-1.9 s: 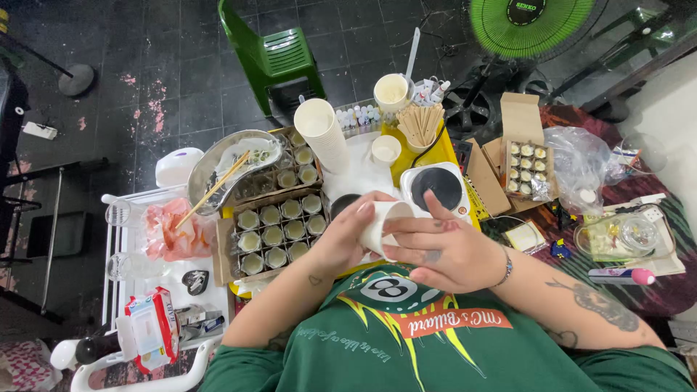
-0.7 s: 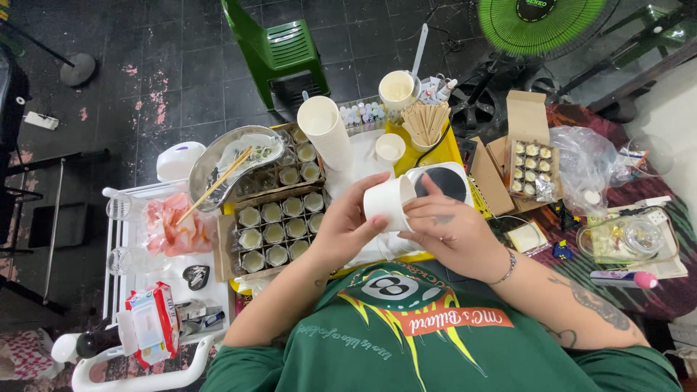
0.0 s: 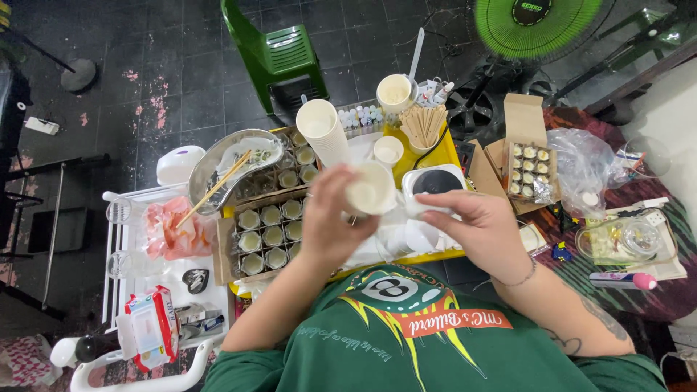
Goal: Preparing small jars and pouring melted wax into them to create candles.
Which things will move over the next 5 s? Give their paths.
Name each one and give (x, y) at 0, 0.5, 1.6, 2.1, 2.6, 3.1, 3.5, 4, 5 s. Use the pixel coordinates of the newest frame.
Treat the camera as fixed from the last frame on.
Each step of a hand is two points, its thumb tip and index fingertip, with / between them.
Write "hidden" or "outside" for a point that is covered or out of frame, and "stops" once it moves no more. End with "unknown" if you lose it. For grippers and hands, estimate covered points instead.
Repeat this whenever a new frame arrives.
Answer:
white paper cup: (368, 189) (323, 113) stops
white paper cup: (388, 150) (388, 150) (388, 145) (386, 161) (390, 179) (382, 160) (378, 147) (367, 207) (417, 180)
white cotton pad: (419, 204) (457, 210) (467, 214) (460, 193) (434, 164) (427, 172) (430, 175) (444, 194) (435, 194)
white spray bottle: (418, 236) (418, 236) (418, 236) (418, 236) (418, 236) (418, 236) (418, 236) (418, 236) (414, 221)
left hand: (374, 215)/(355, 174) (342, 128)/(301, 103) (389, 164)/(385, 160) (398, 183)/(392, 173) (391, 191)/(402, 161) (381, 177)/(384, 159) (380, 162)/(384, 148) (350, 206)/(352, 204) (408, 192)/(430, 173)
right hand: (428, 220)/(420, 202) (470, 218)/(462, 205) (478, 220)/(472, 208) (464, 203)/(462, 188) (433, 172)/(435, 160) (421, 181)/(421, 176) (436, 183)/(432, 181) (441, 232)/(432, 194) (403, 240)/(411, 201)

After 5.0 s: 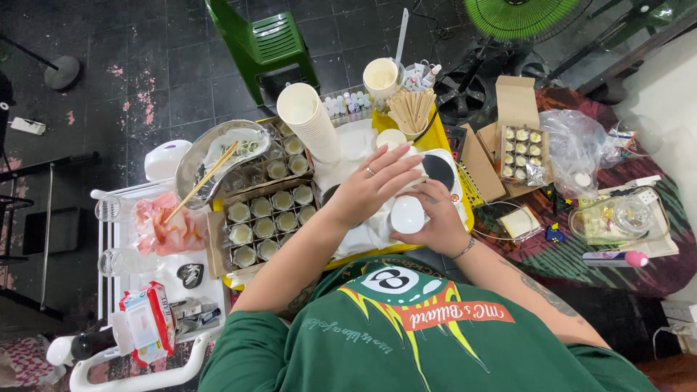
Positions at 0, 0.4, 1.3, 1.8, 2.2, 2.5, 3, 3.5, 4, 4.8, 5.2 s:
white paper cup: (401, 174) (390, 172) (354, 208) (363, 202) (376, 208) (370, 213) (368, 209) (375, 227) (370, 200) (374, 211) (381, 222)
white cotton pad: (425, 188) (421, 188) hidden hidden hidden hidden hidden hidden hidden (405, 178) (408, 199)
left hand: (397, 187)/(417, 167) (393, 191)/(390, 150) (365, 236)/(350, 190) (348, 201)/(355, 179) (346, 189)/(366, 181) (356, 189)/(374, 191) (385, 238)/(364, 207) (358, 191)/(380, 205) (361, 187)/(371, 180) (381, 233)/(387, 237) (395, 251)/(375, 231)
right hand: (395, 236)/(401, 197) (413, 233)/(414, 186) (390, 275)/(361, 242) (376, 267)/(382, 246) (392, 239)/(400, 242) (391, 239)/(376, 235) (393, 199)/(402, 193) (403, 246)/(404, 246) (396, 220)/(390, 224) (430, 177)/(425, 173) (402, 216)/(407, 190)

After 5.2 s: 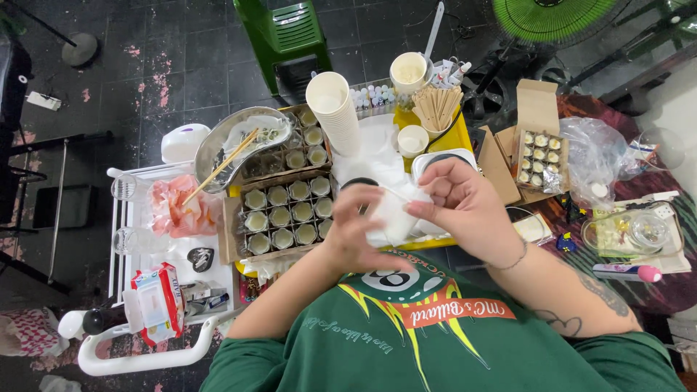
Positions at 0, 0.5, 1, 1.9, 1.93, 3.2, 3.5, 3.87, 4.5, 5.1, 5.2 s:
white paper cup: (394, 215) (404, 220) (416, 211) (409, 205) (408, 207) (318, 76) (330, 81) stops
white paper cup: (413, 140) (413, 140) (413, 140) (413, 140) (413, 140) (413, 140) (413, 140) (413, 140) (401, 120) (379, 180) (380, 169)
white cotton pad: (425, 193) (425, 183) hidden hidden hidden (478, 217) (471, 220) (476, 213) (489, 207) (456, 182) (456, 181)
left hand: (408, 245)/(391, 224) (399, 230)/(398, 222) (392, 232)/(392, 226) (397, 215)/(392, 216) (396, 212)/(394, 212) (323, 109)/(328, 110) (349, 114)/(335, 105) (390, 147)/(399, 136) (401, 138)/(399, 136) (386, 186)/(379, 178) (393, 185)/(368, 148)
right hand: (417, 210)/(424, 184) (437, 193)/(435, 182) (444, 211)/(417, 183) (422, 208)/(411, 188) (419, 211)/(405, 193) (489, 213)/(487, 208) (482, 217)/(478, 209) (487, 211)/(483, 203) (502, 202)/(509, 186) (455, 197)/(440, 184) (452, 213)/(437, 179)

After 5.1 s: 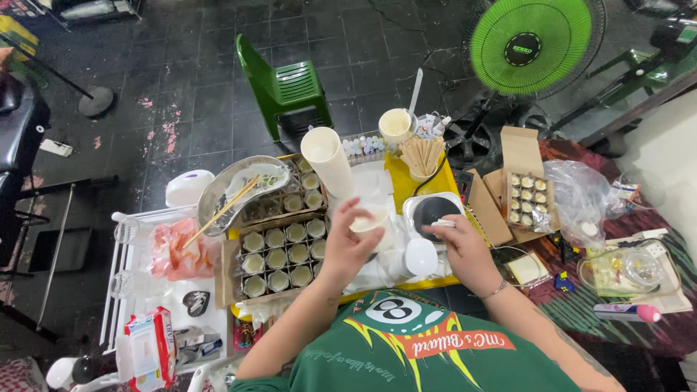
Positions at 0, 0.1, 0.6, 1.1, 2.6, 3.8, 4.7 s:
white paper cup: (368, 225) (368, 217) (402, 208) (413, 210) (375, 251) (356, 238) (337, 238)
white cotton pad: (444, 225) (443, 224) (432, 233) hidden hidden (376, 250) (362, 254)
white spray bottle: (419, 258) (419, 258) (410, 260) (414, 257) hidden (442, 256) (442, 256)
left hand: (378, 230)/(371, 222) (383, 229)/(359, 195) (397, 232)/(414, 230) (410, 229)/(422, 242) (398, 299)/(380, 245) (376, 262)/(352, 229) (335, 241)/(334, 220)
right hand: (444, 239)/(428, 227) (442, 255)/(426, 223) (407, 284)/(414, 234) (405, 275)/(412, 233) (410, 271)/(396, 268) (388, 260)/(393, 220) (379, 262)/(389, 256)

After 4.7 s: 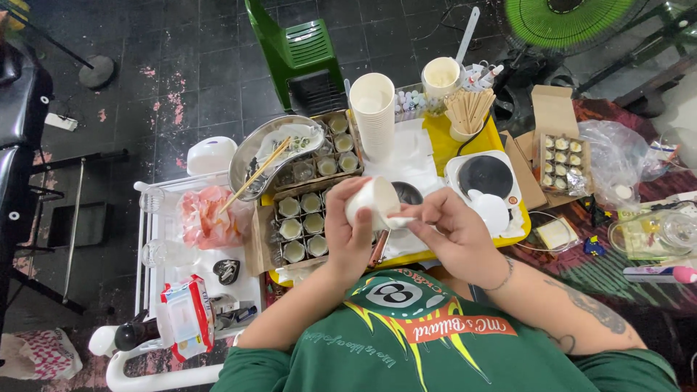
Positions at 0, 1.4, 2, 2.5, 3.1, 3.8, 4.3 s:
white paper cup: (372, 205) (402, 226) (357, 85) (374, 105) (383, 94) stops
white cotton pad: (400, 221) hidden (482, 246) (520, 210) (488, 229) hidden hidden
white spray bottle: (488, 213) (488, 213) (488, 213) (488, 213) (488, 213) (477, 215) (383, 255)
left hand: (372, 208)/(369, 186) (395, 244)/(394, 253) (371, 109)/(369, 104) (401, 135)/(387, 109) (433, 224)/(434, 211) (473, 233)/(459, 201) (411, 274)/(398, 232)
right hand: (418, 229)/(429, 222) (429, 217)/(401, 218) (498, 247)/(486, 229) (535, 214)/(528, 197) (483, 233)/(486, 227) (489, 221)/(493, 206) (422, 274)/(409, 234)

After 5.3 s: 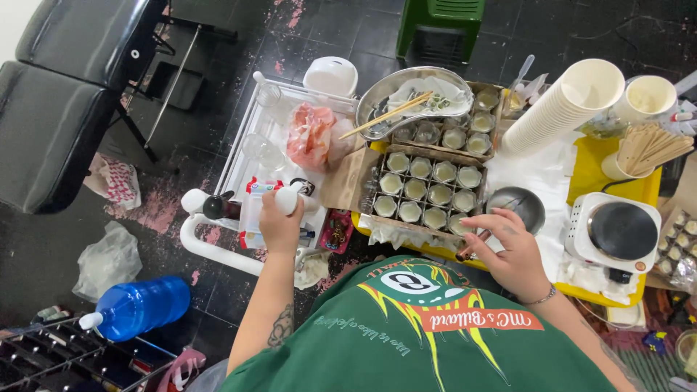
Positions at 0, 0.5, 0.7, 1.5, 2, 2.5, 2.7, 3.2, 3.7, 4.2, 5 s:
white paper cup: (589, 86) (589, 86) (589, 86) (589, 86) (546, 88) (685, 45) (629, 64) (652, 105) (611, 133) (614, 137) (624, 127)
white spray bottle: (286, 200) (284, 200) (284, 197) (327, 204) stops
tall stack of paper cups: (566, 102) (566, 102) (566, 102) (566, 102) (533, 104) (639, 71) (599, 86) (633, 116) (598, 140) (602, 143) (609, 137)
short stack of paper cups: (523, 135) (523, 135) (523, 135) (523, 135) (518, 129) (513, 124) (517, 129) (521, 127) (522, 127) (556, 131) (571, 125)
left hand: (302, 199)/(278, 192) (297, 201)/(274, 193) (296, 201)/(269, 190) (463, 183)/(450, 147) (519, 139)/(488, 96) (525, 145)/(514, 106) (533, 144)/(512, 95) (528, 147)/(516, 103) (522, 152)/(517, 105) (550, 156)/(554, 106) (521, 165)/(498, 112)
right hand: (469, 238)/(465, 224) (466, 235)/(464, 223) (475, 238)/(472, 226) (546, 203)/(552, 192) (507, 133)/(569, 82) (567, 112)/(608, 71) (543, 123)/(592, 78) (569, 138)/(641, 114) (550, 150)/(616, 145) (556, 151)/(618, 143) (575, 177)/(626, 170)

